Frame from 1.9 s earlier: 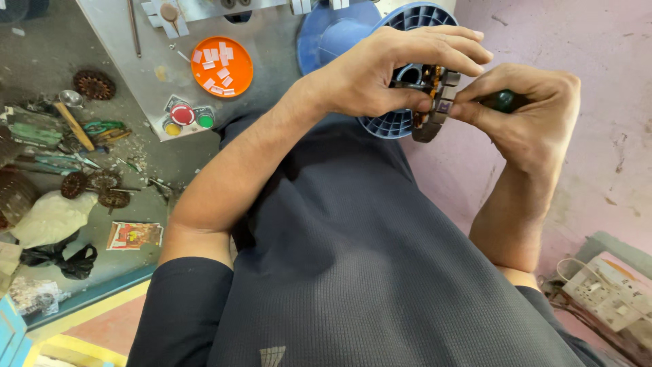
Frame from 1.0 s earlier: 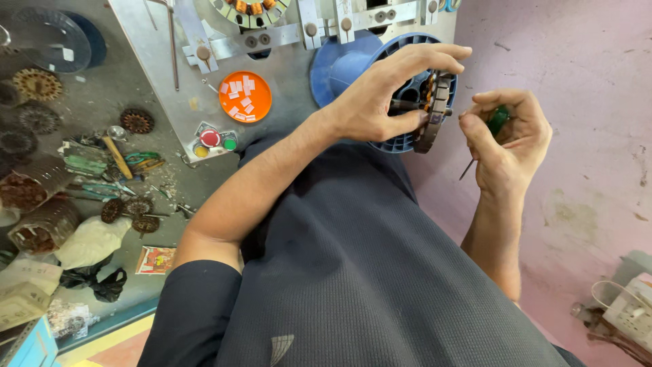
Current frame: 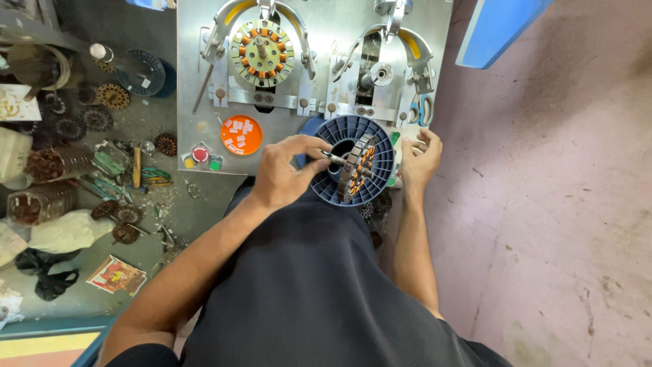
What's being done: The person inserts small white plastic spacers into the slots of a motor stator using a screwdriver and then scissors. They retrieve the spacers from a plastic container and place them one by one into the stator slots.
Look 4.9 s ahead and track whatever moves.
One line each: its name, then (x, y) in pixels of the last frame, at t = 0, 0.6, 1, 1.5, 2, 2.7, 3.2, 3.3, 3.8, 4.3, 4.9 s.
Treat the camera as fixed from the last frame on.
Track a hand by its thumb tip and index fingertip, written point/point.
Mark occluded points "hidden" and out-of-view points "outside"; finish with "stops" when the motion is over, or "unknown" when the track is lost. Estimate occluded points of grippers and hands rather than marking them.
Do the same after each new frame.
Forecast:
copper-wound stator with shaft: (356, 167) (374, 158) (399, 158) (350, 141) (299, 126) stops
left hand: (325, 164)/(325, 149) (330, 184)/(310, 185) (311, 159)/(295, 164) (229, 176)/(222, 177) (128, 211)/(126, 207) outside outside outside (16, 203)/(15, 205) (59, 193)/(60, 191) (59, 187)/(62, 190)
right hand: (407, 137)/(423, 128) (351, 200)/(380, 160) (384, 214)/(389, 162) (298, 199)/(316, 162) (122, 124)/(152, 134) outside outside outside outside (28, 198)/(31, 194) outside

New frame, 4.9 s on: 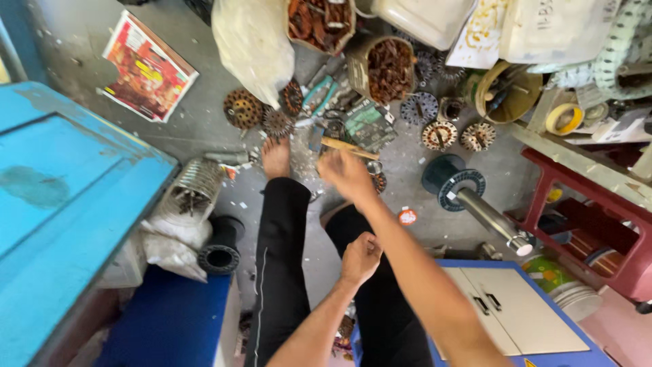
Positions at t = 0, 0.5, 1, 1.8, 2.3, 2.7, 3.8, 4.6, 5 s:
translucent plastic container of spacers: hidden (259, 63) outside outside outside outside outside outside outside
plastic lid marked 13 BS: hidden (255, 56) outside outside outside outside outside outside outside
left hand: (382, 243)/(376, 244) (370, 272)/(369, 271) outside outside outside outside outside outside outside
right hand: (319, 163)/(324, 162) (287, 50)/(289, 28) outside outside outside outside unknown

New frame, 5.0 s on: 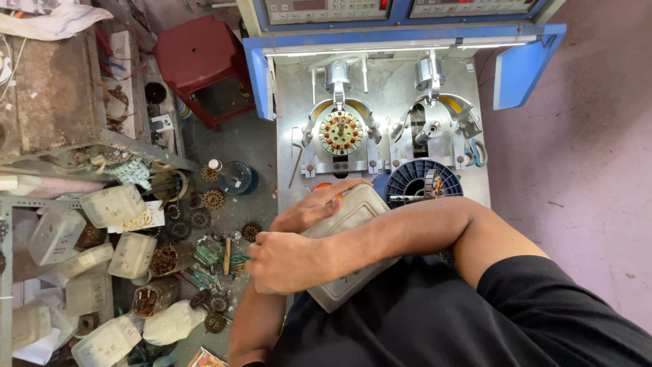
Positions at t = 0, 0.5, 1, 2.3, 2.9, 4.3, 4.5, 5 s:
translucent plastic container of spacers: (346, 250) (269, 241) (302, 243) (318, 269) (298, 252) (337, 91) stops
plastic lid marked 13 BS: (349, 224) (258, 239) (293, 242) (324, 256) (402, 246) hidden hidden hidden
left hand: (339, 208)/(365, 186) (225, 211)/(240, 184) (232, 246)/(237, 223) (295, 182)/(313, 180) (253, 216)/(279, 205) (300, 59)/(303, 61) (302, 62)/(294, 61) (313, 114)/(294, 101)
right hand: (271, 285)/(274, 275) (287, 183)/(285, 175) (291, 179)/(286, 172) (268, 196)/(283, 194) (406, 195)/(421, 197) (374, 70)/(367, 75) (370, 77)/(367, 72) (360, 95)/(364, 85)

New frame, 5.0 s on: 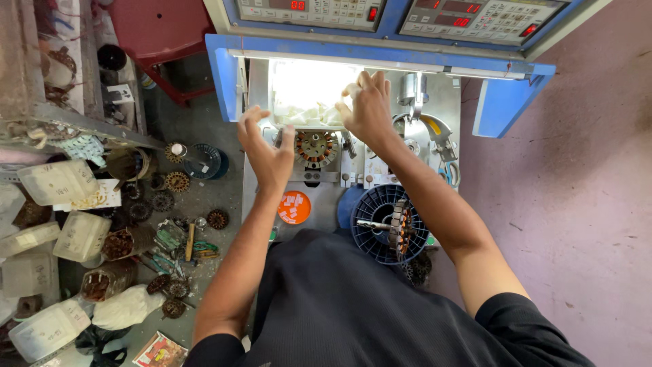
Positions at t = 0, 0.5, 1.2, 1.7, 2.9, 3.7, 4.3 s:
blue-handled scissors: (449, 170) (449, 170) (449, 170) (449, 170) (496, 212) (428, 272) (432, 291)
small white plastic spacer: hidden (351, 133) (353, 126) hidden (374, 138) (440, 202) (432, 219)
left hand: (290, 128)/(269, 113) (346, 161)/(337, 141) (362, 130)/(354, 128) (300, 92)/(303, 91) (380, 140)/(379, 132) (443, 205)/(442, 196) (435, 221)/(433, 214)
right hand: (343, 107)/(347, 97) (350, 136)/(353, 132) (386, 151)/(390, 149) (460, 195)/(463, 194) (472, 221)/(476, 217) (403, 300)/(410, 281) (409, 316)/(417, 299)

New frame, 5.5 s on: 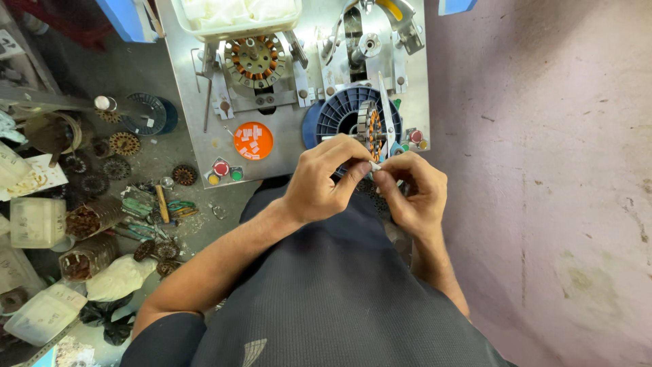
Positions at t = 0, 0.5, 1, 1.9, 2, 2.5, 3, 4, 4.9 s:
blue-handled scissors: (389, 124) (389, 124) (389, 124) (389, 124) (389, 124) (389, 124) (389, 124) (389, 124) (426, 156)
small white plastic spacer: (375, 166) (375, 163) (367, 163) (365, 143) (365, 143) (366, 140) (363, 144) hidden hidden
left hand: (368, 163)/(367, 159) (369, 167)/(370, 156) (359, 166)/(358, 163) (361, 151)/(358, 139) (361, 150)/(359, 138) (356, 145)/(360, 140) (354, 148)/(354, 141) (314, 62)/(309, 54) outside
right hand: (376, 170)/(383, 165) (383, 163)/(385, 159) (368, 171)/(374, 163) (373, 143)/(372, 138) (373, 143)/(373, 137) (374, 146)/(375, 138) (371, 147)/(371, 139) (402, 146)/(406, 142) (417, 172)/(420, 158)

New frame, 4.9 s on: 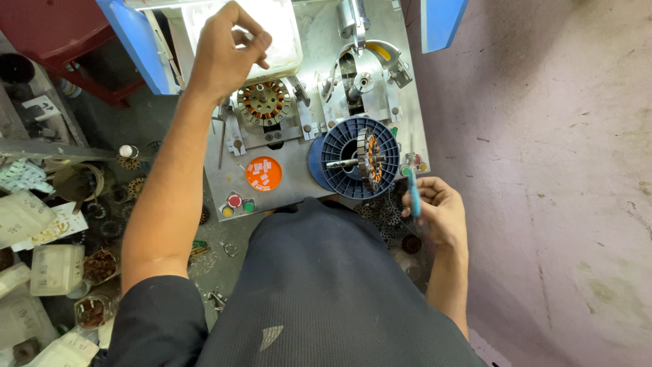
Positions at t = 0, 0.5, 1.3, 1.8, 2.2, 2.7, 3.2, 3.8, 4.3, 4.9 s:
copper-wound stator with shaft: (369, 158) (369, 158) (369, 158) (369, 158) (369, 158) (369, 158) (369, 158) (369, 158) (346, 160) (345, 152)
blue-handled scissors: (413, 178) (374, 188) (375, 201) (379, 205) (396, 177) (367, 149) stops
small white plastic spacer: hidden (347, 107) (358, 130) (358, 133) (368, 144) (373, 182) (379, 184) (366, 180) (363, 155) (365, 160)
left hand: (266, 35)/(257, 36) (351, 112)/(347, 99) (364, 136)/(363, 123) (365, 137)/(362, 125) (374, 151)/(364, 138) (381, 192)/(372, 182) (371, 185)/(372, 180) (359, 188)/(359, 183) (371, 196)/(361, 133) (350, 167)/(352, 159)
right hand: (408, 195)/(411, 182) (360, 231)/(363, 207) (360, 239)/(364, 219) (366, 243)/(372, 226) (386, 197)/(405, 191) (381, 184)/(382, 178) (385, 188)/(388, 182) (369, 180)/(370, 169) (366, 162)/(362, 155) (370, 160)/(372, 153)

